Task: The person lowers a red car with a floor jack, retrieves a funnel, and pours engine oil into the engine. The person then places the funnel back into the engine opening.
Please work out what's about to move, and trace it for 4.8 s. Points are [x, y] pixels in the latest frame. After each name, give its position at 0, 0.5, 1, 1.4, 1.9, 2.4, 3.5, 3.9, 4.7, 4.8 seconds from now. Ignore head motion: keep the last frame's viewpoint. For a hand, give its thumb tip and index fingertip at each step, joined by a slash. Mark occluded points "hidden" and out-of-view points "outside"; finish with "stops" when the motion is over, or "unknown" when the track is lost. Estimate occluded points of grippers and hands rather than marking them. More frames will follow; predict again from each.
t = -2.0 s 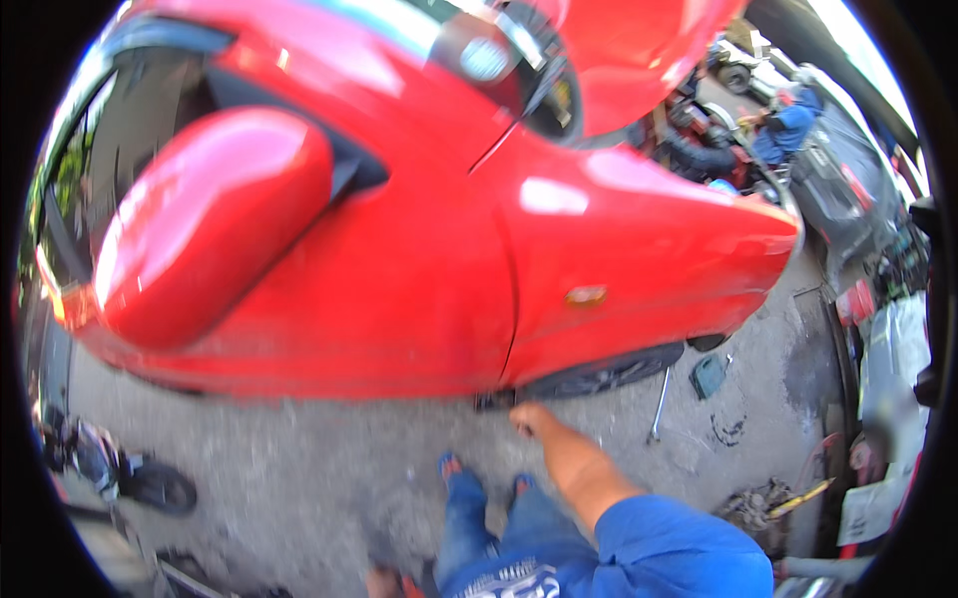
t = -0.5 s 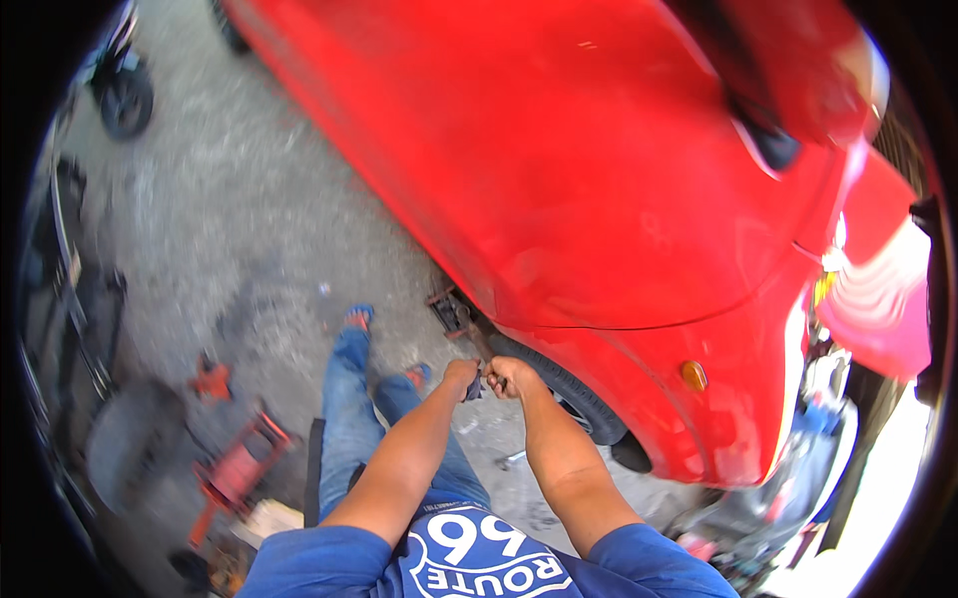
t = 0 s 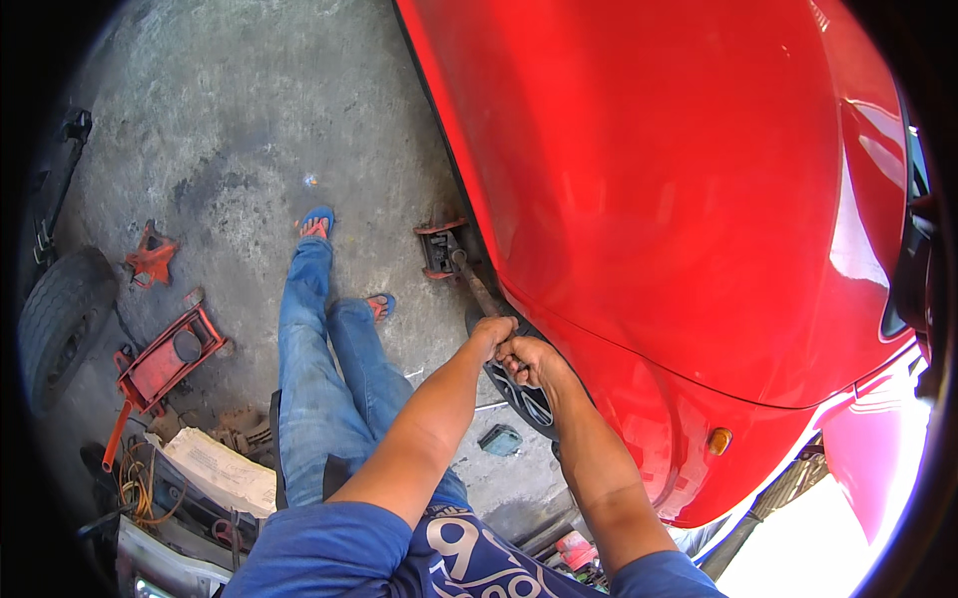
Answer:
metal jack handle: [485, 302] [490, 302] [467, 318] [396, 320] [443, 329] [438, 328] [408, 325] [409, 322] [430, 312] [434, 310]
left hand: [516, 322]/[515, 335] [522, 324]/[518, 337] [486, 345]/[480, 355] [378, 364]/[367, 362] [449, 353]/[442, 349] [447, 354]/[443, 354] [412, 351]/[407, 349] [415, 351]/[411, 349] [455, 326]/[456, 341] [459, 325]/[458, 339]
right hand: [497, 354]/[506, 355] [507, 362]/[514, 361] [459, 371]/[460, 374] [343, 362]/[358, 379] [433, 376]/[435, 380] [423, 380]/[433, 385] [378, 371]/[385, 376] [379, 369]/[387, 374] [418, 366]/[438, 376] [426, 366]/[448, 374]

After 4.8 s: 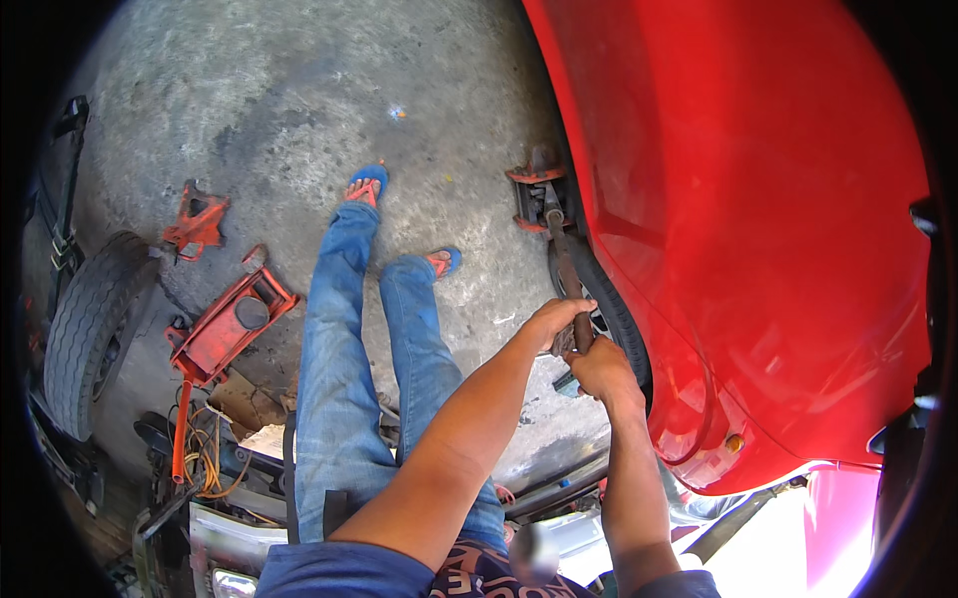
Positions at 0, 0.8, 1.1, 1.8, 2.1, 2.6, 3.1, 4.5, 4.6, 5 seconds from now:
metal jack handle: [572, 290] [580, 289] [596, 290] [573, 293] [563, 277] [429, 128] outside [351, 55] [311, 43] [319, 62]
worn red and black floor jack: [540, 196] [540, 196] [540, 196] [543, 192] [535, 176] [453, 108] [299, 73] stops
left hand: [595, 306]/[588, 318] [591, 268]/[594, 286] [588, 269]/[579, 265] [554, 289]/[565, 286] [543, 269]/[555, 268] [434, 169]/[452, 155] [209, 21]/[215, 6] [175, 371]/[164, 369] [134, 392]/[125, 394] [81, 400]/[75, 407]
right hand: [571, 360]/[587, 365] [583, 359]/[602, 333] [610, 359]/[624, 331] [584, 375]/[599, 351] [576, 354]/[592, 333] [378, 133]/[419, 138] outside [466, 120]/[486, 82] [398, 68]/[423, 38] [389, 86]/[411, 57]

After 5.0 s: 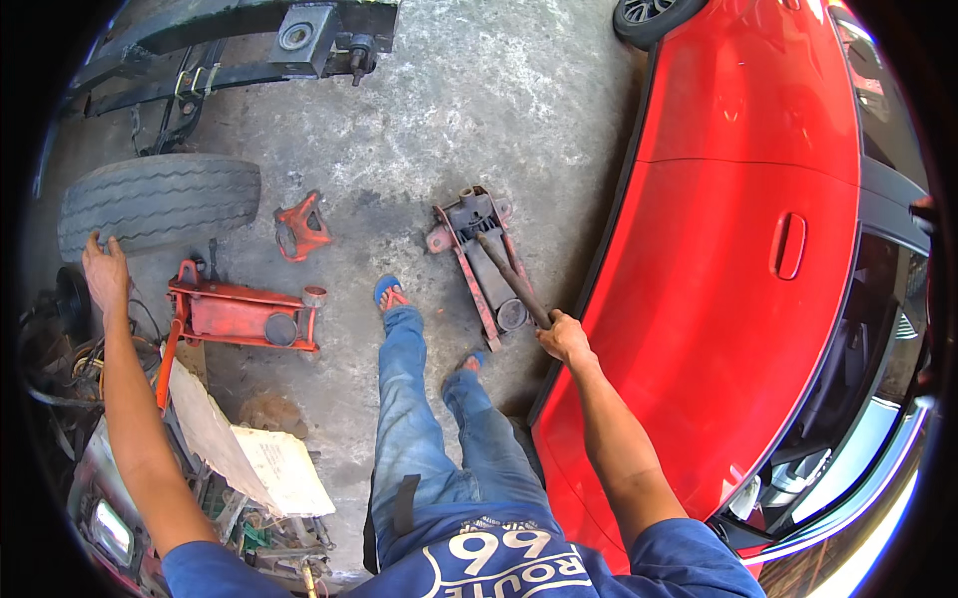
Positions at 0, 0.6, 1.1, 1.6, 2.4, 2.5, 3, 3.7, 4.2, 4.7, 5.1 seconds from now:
metal jack handle: [515, 283] [495, 270] [512, 244] [538, 249] [590, 306] [587, 310] [555, 310] [548, 229] [579, 197] [577, 217] [546, 201]
left hand: [109, 238]/[94, 231] [134, 215]/[92, 239] [132, 212]/[92, 241] [142, 208]/[101, 238] [161, 230]/[128, 231] [215, 272]/[192, 261] [432, 464]/[431, 461] [307, 377]/[299, 380] [322, 285]/[304, 283] [321, 387]/[302, 395] [164, 236]/[159, 270]
right hand: [542, 335]/[551, 321] [518, 316]/[531, 303] [551, 296]/[562, 279] [569, 315]/[581, 298] [613, 369]/[622, 358] [610, 364]/[619, 354] [589, 351]/[595, 336] [596, 289]/[603, 273] [610, 237]/[615, 225] [617, 248]/[619, 241] [609, 230]/[613, 219]

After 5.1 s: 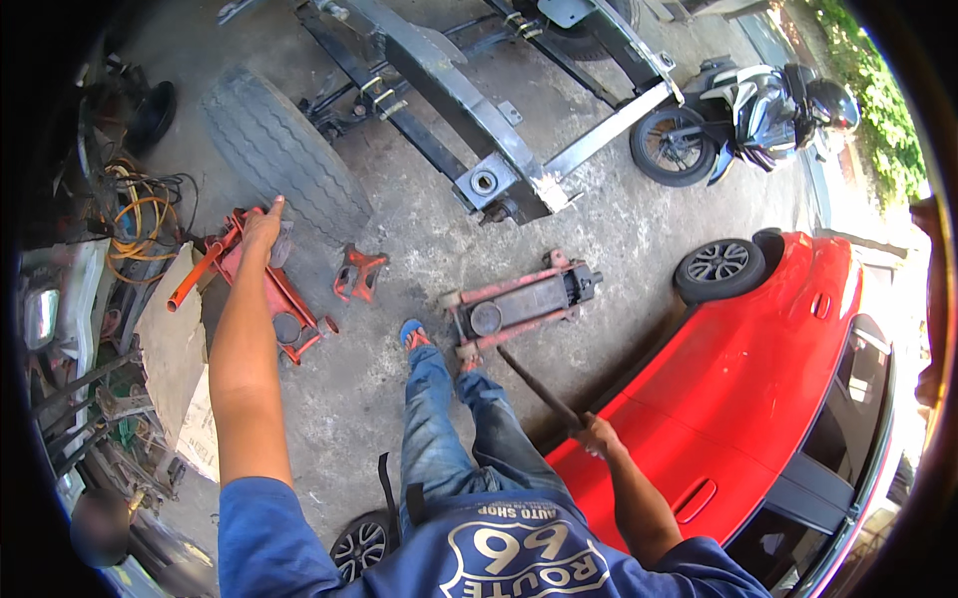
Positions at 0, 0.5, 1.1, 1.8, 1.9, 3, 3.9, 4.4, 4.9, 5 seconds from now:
metal jack handle: [542, 392] [602, 371] [626, 347] [642, 326] [640, 324] [634, 327] [643, 331] [644, 286] [640, 286] [640, 278]
worn red and black floor jack: [522, 302] [522, 302] [522, 302] [522, 302] [522, 302] [522, 302] [522, 302] [522, 302] [525, 246] [528, 245]
left hand: [281, 199]/[252, 211] [373, 180]/[344, 165] [557, 131]/[535, 115] [559, 123]/[537, 125] [560, 123]/[538, 125] [561, 124]/[538, 127] [564, 122]/[540, 127] [566, 125]/[543, 131] [574, 133]/[556, 142] [573, 134]/[556, 144]
right hand: [571, 434]/[578, 428] [604, 429]/[614, 419] [633, 390]/[636, 384] [669, 368]/[664, 357] [667, 365]/[662, 354] [665, 364]/[661, 360] [679, 370]/[672, 367] [662, 318]/[659, 312] [662, 298]/[657, 304] [663, 304]/[664, 294]

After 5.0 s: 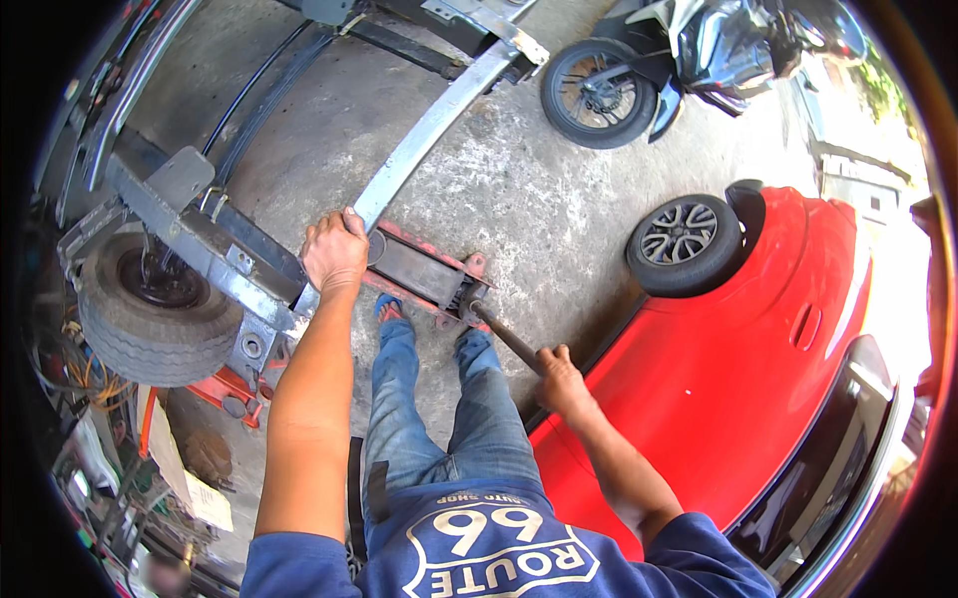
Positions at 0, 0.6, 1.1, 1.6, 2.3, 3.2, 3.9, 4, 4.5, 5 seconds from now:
metal jack handle: [512, 341] [489, 335] [476, 331] [429, 273] [494, 145] [501, 114] [491, 123] [494, 120] [493, 112] [495, 112]
worn red and black floor jack: [421, 272] [423, 272] [402, 275] [345, 236] [334, 187] [348, 155] stops
left hand: [348, 210]/[338, 226] [349, 210]/[339, 224] [384, 242]/[350, 222] [383, 235]/[350, 222] [357, 232]/[348, 241] [343, 254]/[336, 257] stops
right hand: [544, 373]/[547, 358] [505, 371]/[509, 359] [490, 342]/[490, 340] [430, 248]/[431, 251] [556, 102]/[539, 111] [563, 58]/[557, 52] [520, 98]/[526, 108] [517, 101]/[535, 112] [530, 90]/[543, 113] [527, 89]/[549, 104]

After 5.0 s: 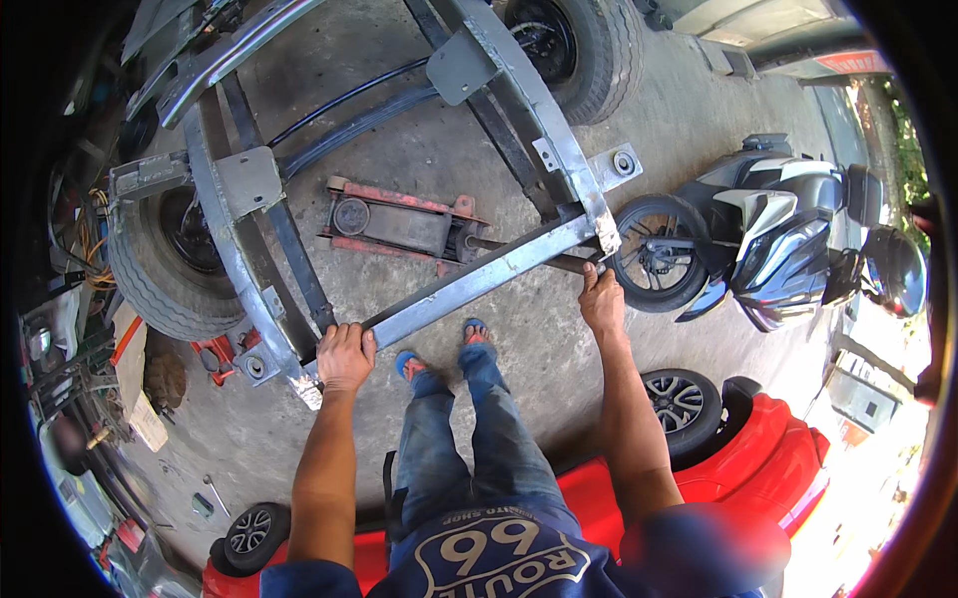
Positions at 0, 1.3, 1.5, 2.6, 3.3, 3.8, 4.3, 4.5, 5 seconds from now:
small blue rag: hidden hidden hidden [274, 483] [195, 404] [140, 425] hidden hidden hidden
left hand: [369, 332]/[358, 336] [361, 330]/[351, 336] [365, 332]/[355, 336] [296, 523]/[295, 513] [342, 526]/[348, 522] [277, 523]/[284, 520] [224, 532]/[233, 529] [208, 523]/[215, 514] [194, 540]/[192, 537]
right hand: [586, 264]/[598, 282] [574, 284]/[593, 275] [579, 325]/[588, 317] [276, 487]/[268, 475] [188, 403]/[190, 397] [139, 424]/[136, 419] [158, 417]/[163, 415] [149, 459]/[153, 451] [147, 518]/[144, 506]

